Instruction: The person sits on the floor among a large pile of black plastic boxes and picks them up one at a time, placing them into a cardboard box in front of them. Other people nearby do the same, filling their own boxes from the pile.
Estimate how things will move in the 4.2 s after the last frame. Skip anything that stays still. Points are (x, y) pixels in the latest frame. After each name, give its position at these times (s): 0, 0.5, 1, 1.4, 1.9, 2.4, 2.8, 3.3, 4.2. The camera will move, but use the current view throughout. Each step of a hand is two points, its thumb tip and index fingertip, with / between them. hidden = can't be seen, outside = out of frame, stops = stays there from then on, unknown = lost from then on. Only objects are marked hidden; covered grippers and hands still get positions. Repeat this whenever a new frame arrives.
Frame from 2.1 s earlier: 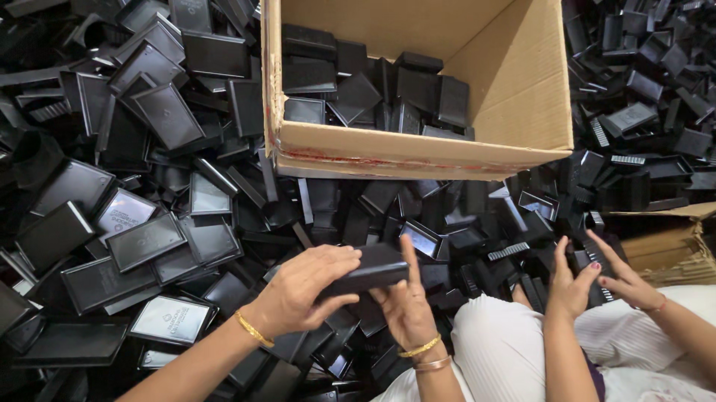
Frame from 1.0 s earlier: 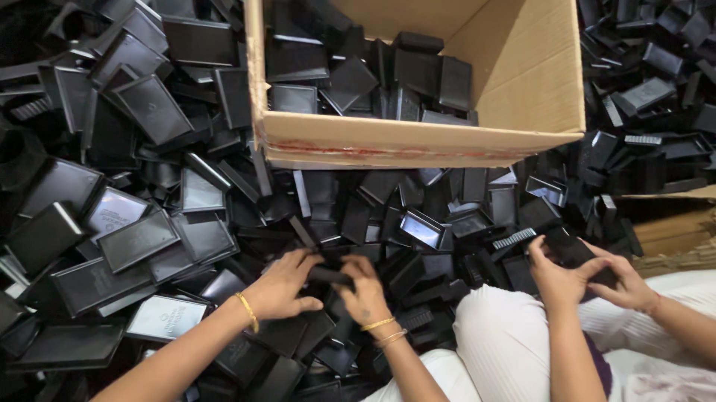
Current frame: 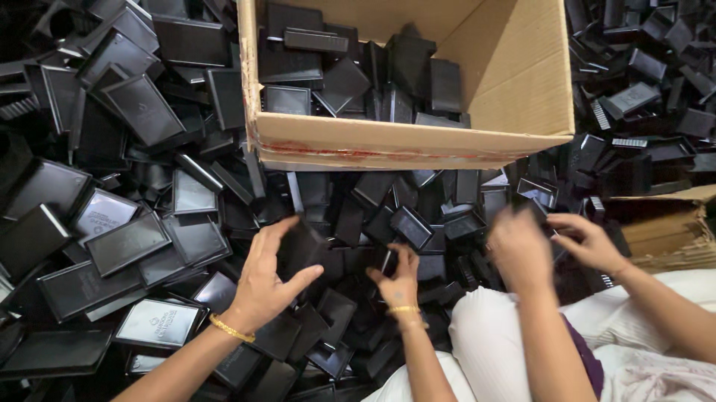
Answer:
black plastic case: (300, 250) (339, 265) (346, 279) (367, 274) (371, 201) (324, 105) stops
black plastic case: hidden hidden hidden hidden hidden hidden (280, 241) (307, 241) (321, 255)
left hand: (317, 270)/(292, 220) (334, 293)/(334, 246) (340, 326)/(344, 261) (350, 330)/(347, 265) (326, 211)/(352, 185) (317, 240)/(317, 222) (279, 240)/(279, 222) (294, 257)/(286, 222) (319, 299)/(319, 248)
right hand: (366, 267)/(391, 238) (358, 284)/(383, 247) (355, 319)/(395, 240) (391, 277)/(400, 234) (371, 257)/(393, 227) (375, 263)/(385, 249) (314, 274)/(323, 260) (326, 273)/(344, 221) (324, 290)/(349, 224)

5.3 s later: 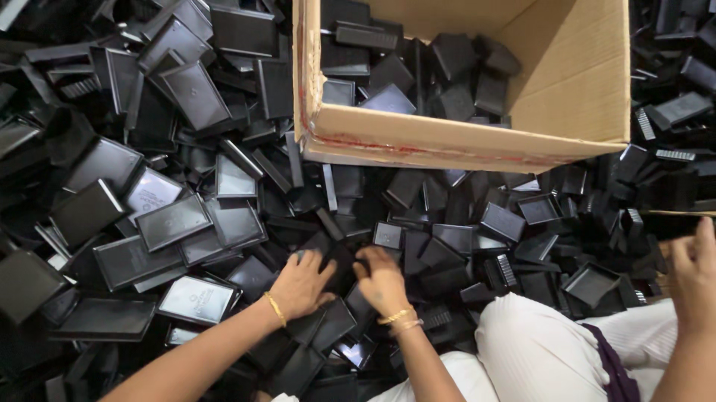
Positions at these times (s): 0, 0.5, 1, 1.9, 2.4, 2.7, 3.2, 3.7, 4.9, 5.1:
black plastic case: (319, 255) (304, 233) (254, 219) (359, 294) (365, 290) (429, 158) (338, 48) stops
black plastic case: hidden hidden hidden hidden hidden hidden (330, 319) (343, 279) (336, 182) (361, 152)
left hand: (333, 295)/(335, 259) (285, 256)/(286, 223) (212, 213)/(269, 200) (356, 335)/(360, 278) (327, 307)/(348, 275) (371, 179)/(414, 158) (281, 336)/(325, 309) (346, 300)/(327, 249) (356, 190)/(358, 166) (333, 258)/(334, 246)
right hand: (354, 266)/(359, 255) (333, 313)/(346, 284) (402, 352)/(415, 305) (362, 337)/(391, 259) (377, 312)/(398, 258) (364, 294)/(387, 257) (352, 347)/(354, 313) (349, 324)/(388, 255) (347, 261)/(370, 230) (331, 269)/(353, 250)

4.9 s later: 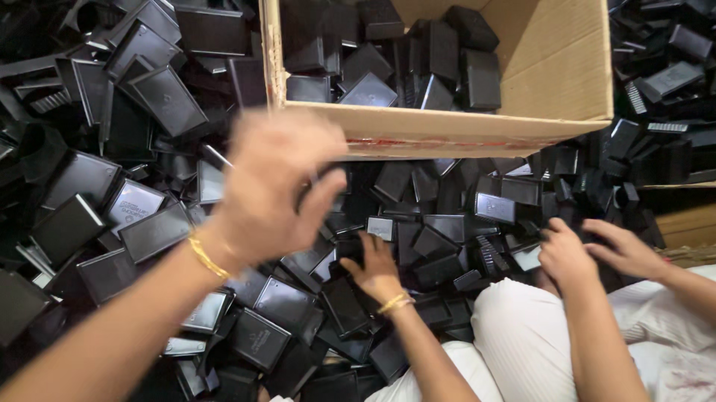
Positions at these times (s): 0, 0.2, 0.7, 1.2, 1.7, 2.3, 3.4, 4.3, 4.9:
black plastic case: (319, 179) (342, 145) (399, 64) stops
black plastic case: hidden hidden (321, 249) (323, 251) (328, 238) (366, 268) hidden hidden hidden
left hand: (329, 185)/(325, 160) (323, 255)/(323, 243) (319, 268)/(313, 231) (324, 273)/(317, 231) (332, 265)/(328, 218) (345, 302)/(365, 264) (335, 161)/(336, 136) (273, 227)/(292, 231) (289, 235)/(294, 228)
right hand: (340, 257)/(362, 225) (325, 266)/(346, 246) (356, 231)/(374, 197) (359, 242)/(372, 218) (361, 252)/(374, 238) (372, 298)/(391, 240) (334, 369)/(333, 310) (340, 291)/(355, 266) (354, 291)/(358, 261)

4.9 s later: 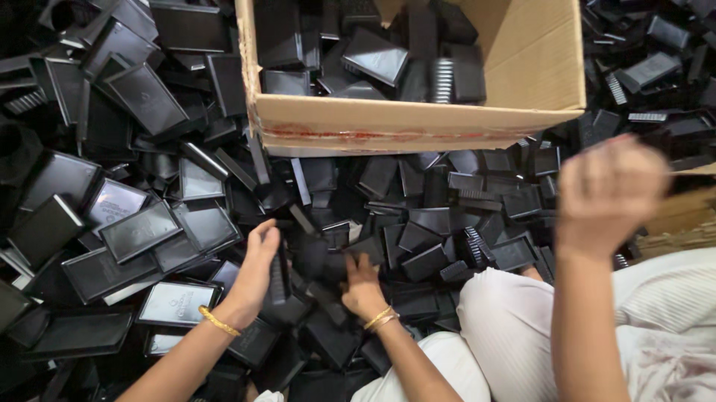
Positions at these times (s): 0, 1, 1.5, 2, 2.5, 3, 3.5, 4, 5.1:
black plastic case: (277, 271) (318, 263) (339, 258) (349, 168) (360, 61) stops
left hand: (272, 230)/(278, 223) (328, 293)/(316, 234) (310, 285)/(317, 247) (299, 147)/(289, 104) (277, 293)/(284, 282) (332, 297)/(329, 267) (336, 307)/(336, 267) (329, 308)/(338, 262) (243, 367)/(286, 328)
right hand: (342, 286)/(345, 256) (323, 294)/(328, 245) (356, 263)/(355, 238) (334, 299)/(340, 270) (341, 286)/(355, 256) (350, 289)/(353, 250) (342, 310)/(355, 242) (366, 282)/(376, 234) (340, 308)/(345, 268)

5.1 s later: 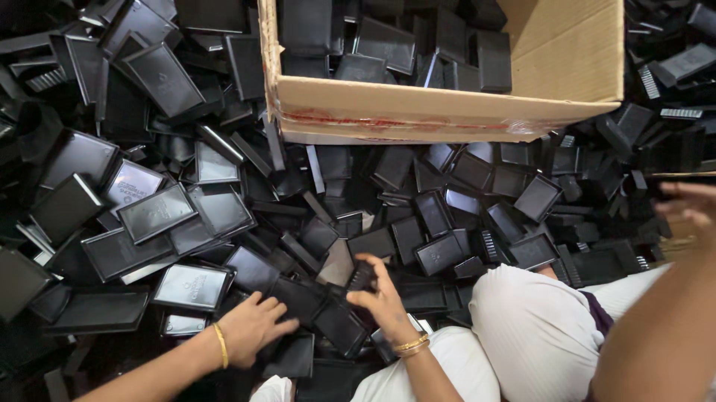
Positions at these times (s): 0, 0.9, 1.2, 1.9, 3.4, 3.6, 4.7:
black plastic case: (360, 279) (336, 278) (337, 281) (404, 169) (327, 58) stops
black plastic case: hidden hidden hidden hidden hidden (265, 244) (319, 250)
left hand: (253, 353)/(297, 316) (329, 307)/(334, 246) (335, 316)/(344, 257) (341, 185)/(364, 154) (252, 272)/(272, 242) (276, 269)/(277, 227) (311, 276)/(295, 237)
right hand: (352, 300)/(357, 260) (345, 309)/(362, 248) (347, 308)/(368, 248) (447, 243)/(439, 231) (340, 296)/(352, 269) (336, 305)/(344, 261) (380, 276)/(379, 235)

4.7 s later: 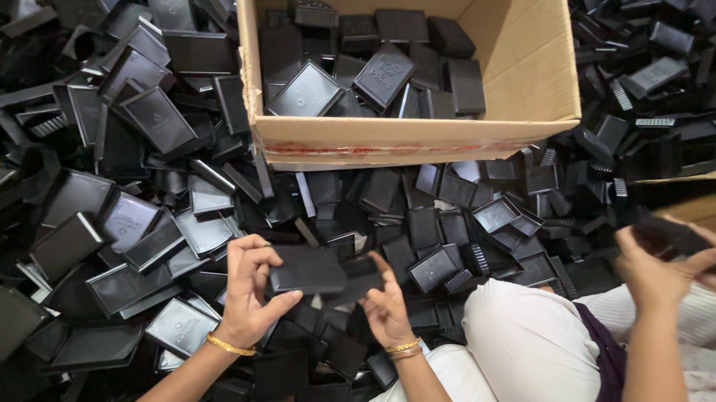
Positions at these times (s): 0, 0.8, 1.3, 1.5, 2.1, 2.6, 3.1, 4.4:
black plastic case: (307, 270) (333, 286) (349, 284) (344, 282) hidden hidden hidden hidden
black plastic case: hidden hidden hidden hidden hidden (373, 259) (334, 298) hidden
left hand: (300, 296)/(283, 259) (322, 316)/(320, 282) (323, 309)/(328, 272) (322, 299)/(321, 267) (317, 212)/(333, 197) (313, 252)/(313, 236) (318, 325)/(328, 282) (287, 280)/(274, 247)
right hand: (370, 293)/(369, 254) (360, 309)/(363, 257) (369, 290)/(368, 260) (353, 296)/(362, 268) (352, 290)/(358, 243) (357, 275)/(384, 244) (331, 322)/(339, 254) (332, 284)/(352, 255)

